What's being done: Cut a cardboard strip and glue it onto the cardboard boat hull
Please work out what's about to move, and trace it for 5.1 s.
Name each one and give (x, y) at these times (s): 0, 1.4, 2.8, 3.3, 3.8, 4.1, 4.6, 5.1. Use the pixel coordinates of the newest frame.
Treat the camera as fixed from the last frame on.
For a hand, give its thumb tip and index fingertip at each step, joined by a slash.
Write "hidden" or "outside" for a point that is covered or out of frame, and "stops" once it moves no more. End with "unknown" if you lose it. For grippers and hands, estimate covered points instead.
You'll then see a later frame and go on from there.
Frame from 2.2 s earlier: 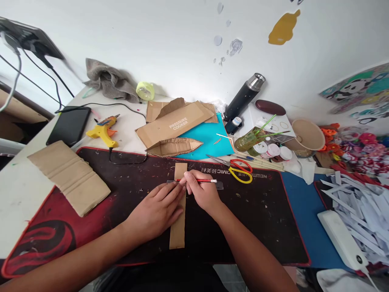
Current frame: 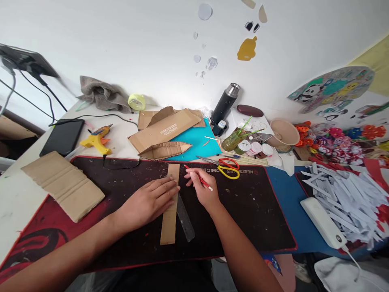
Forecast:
red pencil: (199, 178) (191, 181) (186, 180) (184, 180) (193, 174) (197, 173) (201, 167) (201, 160)
clear plastic ruler: (181, 209) (165, 214) (186, 222) (179, 236) (175, 200) (178, 193) (180, 191) (181, 191)
left hand: (172, 199)/(182, 190) (165, 203)/(172, 196) (177, 229)/(184, 207) (168, 230)/(175, 227) (165, 189)/(183, 185) (167, 185)/(180, 179) (176, 187)/(179, 176) (175, 187)/(179, 176)
right hand: (192, 171)/(185, 172) (183, 179)/(176, 176) (175, 183)/(172, 171) (175, 184)/(169, 170) (185, 171)/(180, 167) (188, 169)/(183, 168) (194, 161)/(186, 164) (194, 152)/(187, 165)

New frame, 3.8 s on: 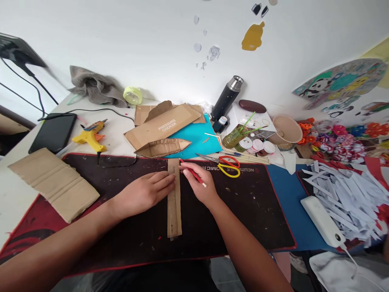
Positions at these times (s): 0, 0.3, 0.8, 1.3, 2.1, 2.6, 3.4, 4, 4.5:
red pencil: (193, 173) (196, 172) (201, 166) (201, 158) stops
clear plastic ruler: (174, 200) (176, 192) (179, 190) stops
left hand: (163, 188)/(182, 184) (165, 184)/(178, 178) (175, 186)/(178, 175) (174, 186)/(178, 174) stops
right hand: (184, 170)/(178, 165) (187, 168)/(182, 166) (193, 159)/(186, 163) (193, 150)/(186, 163) stops

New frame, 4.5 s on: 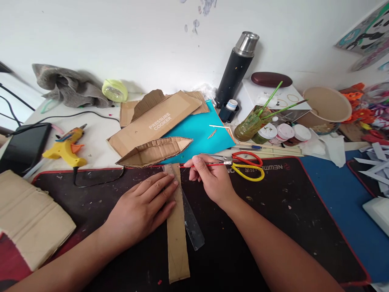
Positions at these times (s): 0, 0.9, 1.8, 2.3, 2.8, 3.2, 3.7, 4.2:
red pencil: (206, 164) (199, 168) (197, 175) (203, 186) (205, 177) (196, 177) stops
clear plastic ruler: (184, 206) (183, 206) (183, 206) (183, 206) (185, 207) (184, 211) (167, 227) (145, 222)
left hand: (172, 199)/(180, 184) (173, 198)/(180, 183) (173, 197)/(180, 182) (172, 197)/(180, 182) (172, 198)/(178, 189) (173, 199)/(175, 192) (166, 216)/(175, 205) (148, 205)/(167, 192)
right hand: (193, 154)/(184, 170) (183, 161)/(178, 170) (183, 167)/(183, 182) (182, 180)/(185, 196) (189, 169)/(183, 177) (181, 173)/(174, 175) stops

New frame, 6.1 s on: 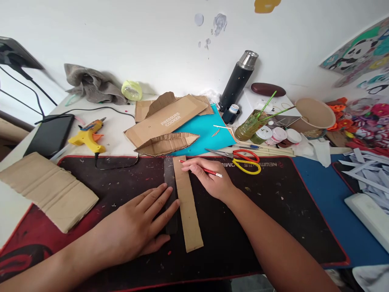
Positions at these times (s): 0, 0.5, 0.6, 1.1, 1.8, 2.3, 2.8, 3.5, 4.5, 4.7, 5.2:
clear plastic ruler: (170, 193) (162, 185) (162, 186) (159, 178) (157, 180) (168, 182) (170, 186) (170, 189) stops
cardboard boat hull: (167, 144) (167, 144) (167, 144) (165, 135) (170, 140) stops
left hand: (169, 230)/(179, 203) (143, 217)/(164, 208) (141, 215)/(164, 208) (150, 198)/(170, 193) (143, 192)/(166, 186) (156, 196)/(171, 192) (161, 202)/(173, 194) (164, 207)/(174, 194) stops
right hand: (190, 164)/(182, 171) (190, 164)/(183, 170) (189, 164)/(183, 170) (189, 165)/(182, 169) (192, 165)/(185, 170) (194, 162)/(187, 169) (197, 158)/(188, 163) (197, 158)/(188, 163) (196, 159)/(188, 164) (196, 158)/(187, 162) (196, 159)/(187, 165)

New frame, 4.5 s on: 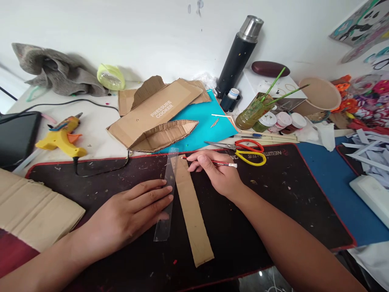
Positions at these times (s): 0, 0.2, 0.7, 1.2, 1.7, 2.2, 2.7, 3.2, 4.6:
right hand: (197, 156)/(187, 161) (197, 155)/(186, 159) (196, 156)/(186, 163) (194, 158)/(186, 168) (193, 158)/(185, 169) stops

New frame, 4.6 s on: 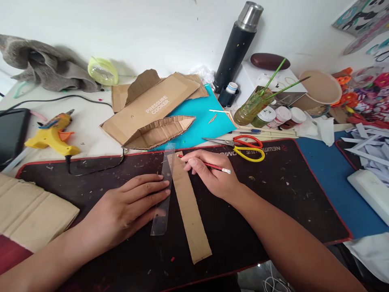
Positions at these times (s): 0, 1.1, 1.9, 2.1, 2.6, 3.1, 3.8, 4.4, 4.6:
red pencil: (204, 164) (202, 165) (201, 163) (200, 163) (200, 163) (201, 163) (201, 164) (201, 172) (202, 175)
right hand: (189, 158)/(183, 168) (187, 160)/(181, 168) (186, 158)/(180, 166) (186, 157)/(180, 166) (185, 158)/(180, 168) (186, 157)/(180, 165) (186, 158)/(180, 167) (184, 167)/(182, 180) (183, 170)/(180, 183)

